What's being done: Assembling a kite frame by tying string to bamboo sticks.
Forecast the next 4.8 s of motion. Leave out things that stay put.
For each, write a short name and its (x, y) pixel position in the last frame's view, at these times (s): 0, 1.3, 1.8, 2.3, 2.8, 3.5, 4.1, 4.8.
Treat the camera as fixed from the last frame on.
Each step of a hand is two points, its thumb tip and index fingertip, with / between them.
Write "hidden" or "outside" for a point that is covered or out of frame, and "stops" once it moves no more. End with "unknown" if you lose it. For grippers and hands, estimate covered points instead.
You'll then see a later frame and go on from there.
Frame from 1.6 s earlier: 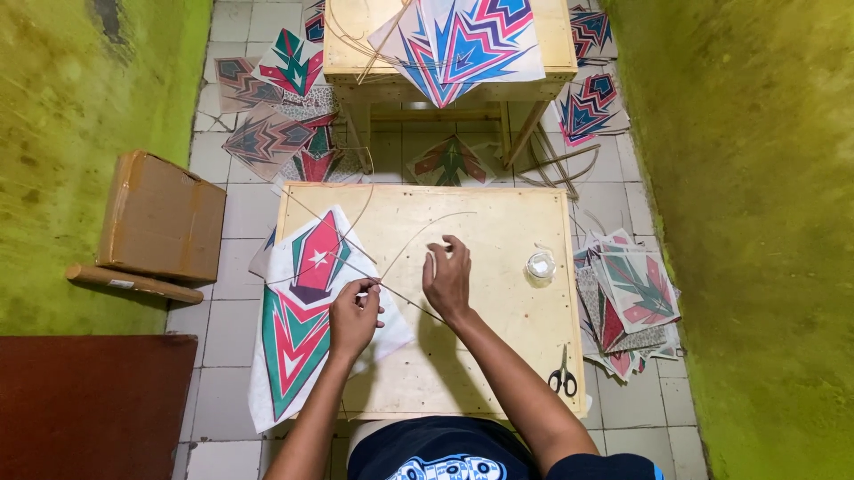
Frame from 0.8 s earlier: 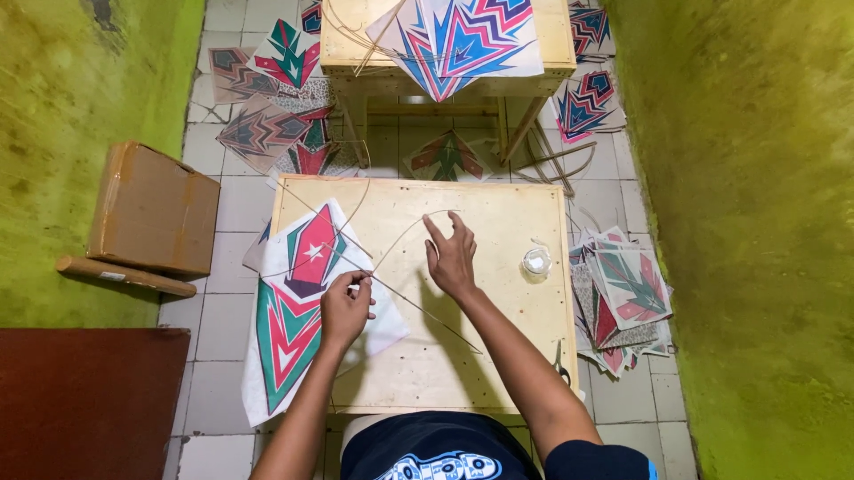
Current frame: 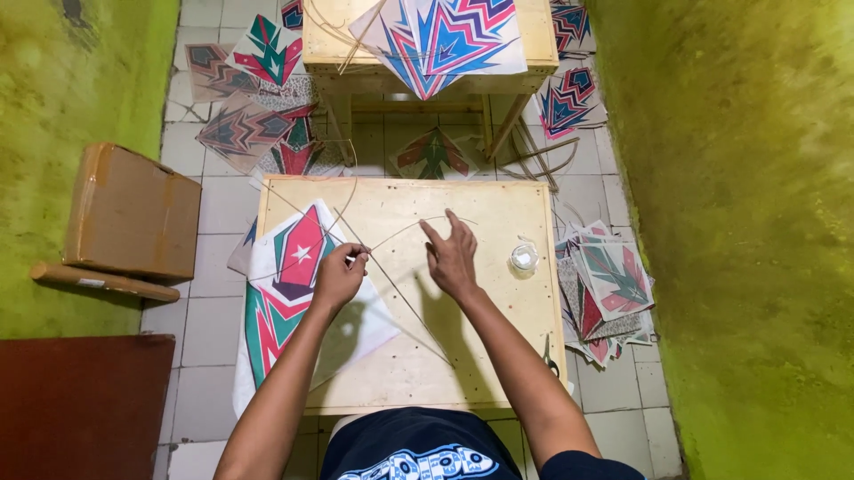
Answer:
bamboo kite frame with string: (370, 252) (369, 241) (365, 241) (367, 233) (371, 247) (365, 246) (361, 250) (365, 257)
left hand: (362, 255)/(366, 254) (364, 242)/(367, 242) (358, 243)/(362, 241) (390, 241)/(387, 221) (399, 230)/(399, 229) (392, 231)/(394, 228) (394, 237)/(395, 233) (398, 238)/(397, 236)
right hand: (427, 246)/(421, 223) (440, 232)/(450, 223) (465, 238)/(469, 239) (470, 231)/(472, 234) (481, 225)/(482, 211) (516, 268)/(521, 263) (523, 271)/(534, 253) (428, 254)/(422, 230)

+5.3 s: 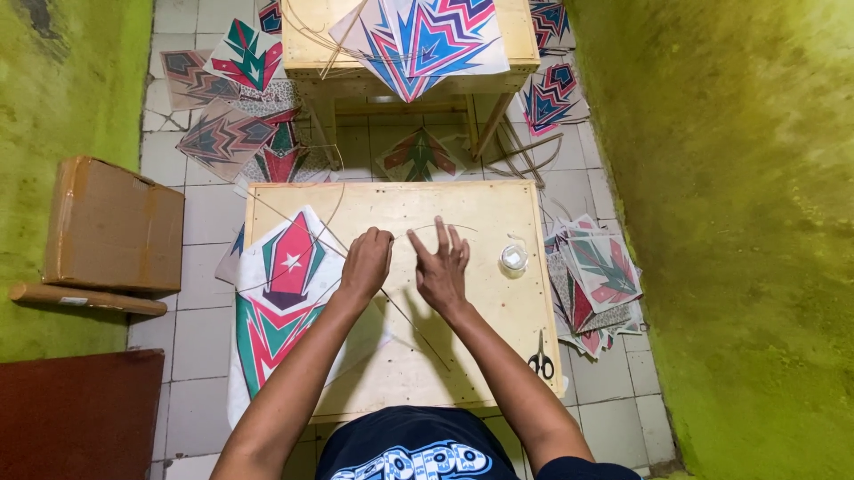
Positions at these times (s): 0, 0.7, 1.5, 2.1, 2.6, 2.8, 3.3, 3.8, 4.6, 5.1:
bamboo kite frame with string: (355, 261) (356, 266) (357, 268) (353, 273) (350, 273) (349, 275) stops
left hand: (392, 243)/(390, 242) (389, 247)/(388, 244) (387, 253)/(385, 250) (381, 258)/(380, 255) stops
right hand: (419, 258)/(409, 233) (423, 235)/(431, 232) (420, 229)/(421, 233) (438, 233)/(440, 231) (439, 222)/(443, 221) (446, 222)/(450, 220) (433, 227)/(436, 225) (513, 262)/(523, 256) (502, 266)/(510, 258) (508, 274)/(514, 259)

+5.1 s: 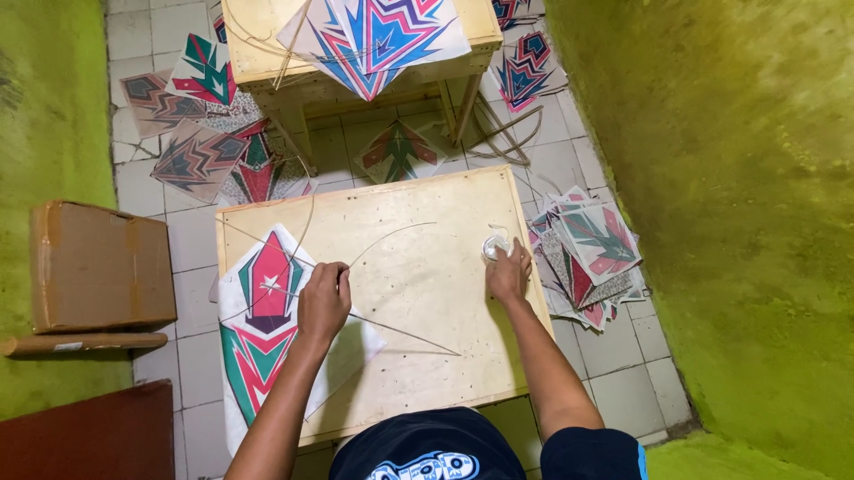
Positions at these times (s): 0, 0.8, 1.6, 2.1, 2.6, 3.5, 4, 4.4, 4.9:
right hand: (491, 267)/(496, 251) (409, 274)/(398, 236) (398, 278)/(383, 238) (400, 274)/(379, 239) (403, 265)/(394, 233) (390, 236)/(394, 238) (410, 223)/(408, 230) (407, 238)/(410, 229) (422, 228)/(425, 225)

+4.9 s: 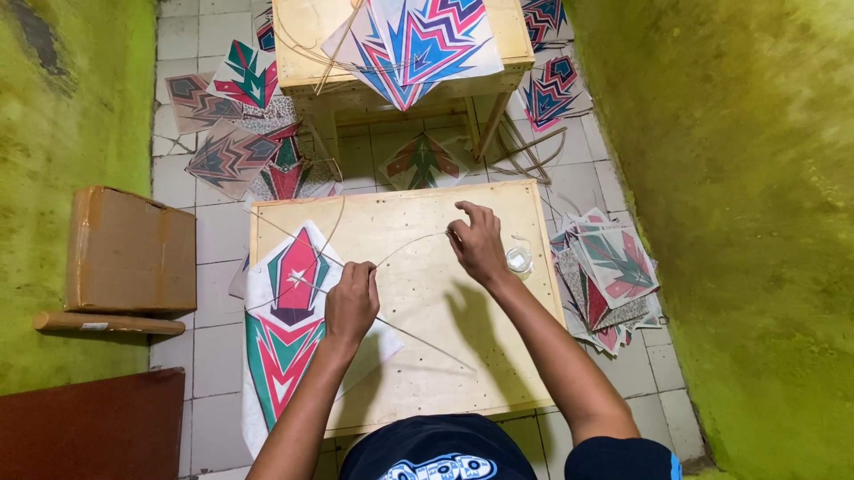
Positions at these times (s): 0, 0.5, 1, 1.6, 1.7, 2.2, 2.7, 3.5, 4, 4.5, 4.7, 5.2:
right hand: (450, 231)/(454, 229) (428, 236)/(431, 236) (423, 239)/(426, 238) (466, 236)/(467, 233) (466, 240)/(467, 238) (461, 237)/(462, 238) (469, 243)/(468, 230) (457, 244)/(465, 222) (425, 256)/(430, 231) (428, 256)/(435, 233) (425, 255)/(423, 240) (434, 259)/(423, 240)

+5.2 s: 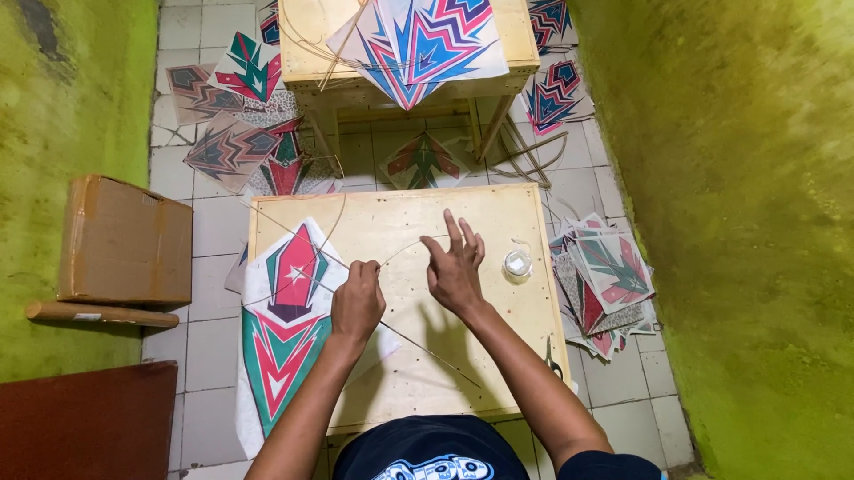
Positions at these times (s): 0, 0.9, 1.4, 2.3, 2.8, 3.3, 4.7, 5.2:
bamboo kite frame with string: (355, 300) (359, 301) (356, 301) (353, 295) (353, 292) (352, 286) (352, 258) (353, 259)
left hand: (374, 276)/(376, 269) (377, 274)/(379, 268) (375, 272)/(377, 267) (369, 266)/(373, 262) (371, 264)/(374, 257) (367, 263)/(372, 251) (381, 246)/(390, 243) (382, 248)/(391, 244)
right hand: (435, 261)/(424, 241) (423, 282)/(399, 255) (416, 284)/(395, 249) (406, 254)/(418, 249) (406, 266)/(393, 239) (408, 272)/(391, 249) (427, 265)/(418, 243) (422, 265)/(417, 245)

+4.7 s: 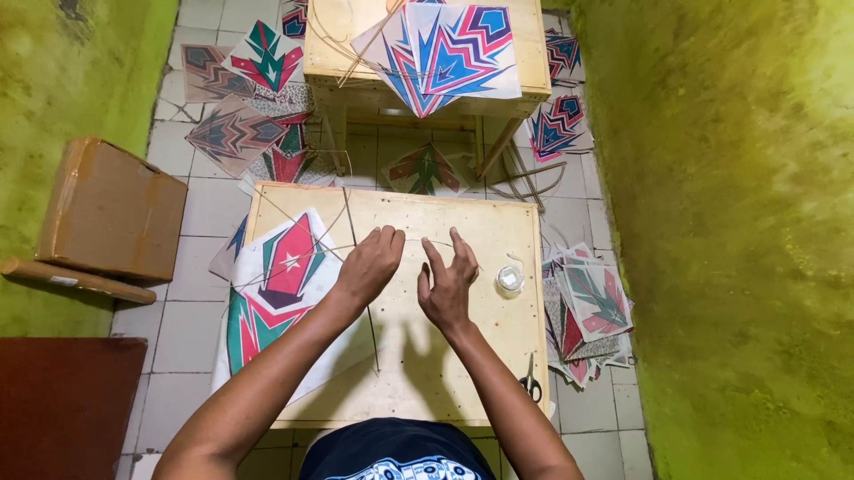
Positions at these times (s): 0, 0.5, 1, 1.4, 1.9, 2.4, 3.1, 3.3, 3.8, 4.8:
bamboo kite frame with string: (356, 249) (356, 251) (357, 251) (354, 250) (355, 249) (367, 241) (412, 235) (432, 223) (425, 237) (394, 252)
left hand: (386, 242)/(395, 240) (386, 244)/(396, 241) (385, 243)/(401, 229) (382, 241)/(399, 226) (387, 242)/(395, 238) (402, 249)/(408, 251) (417, 284)/(430, 273) (429, 308)/(429, 292) (393, 257)/(404, 251) (380, 240)/(386, 241)
right hand: (428, 266)/(423, 243) (424, 265)/(422, 245) (412, 267)/(410, 243) (428, 276)/(423, 250) (428, 276)/(424, 247) (440, 233)/(464, 207) (459, 225)/(479, 208) (481, 228)/(501, 220) (469, 256)/(481, 253) (442, 278)/(453, 267)

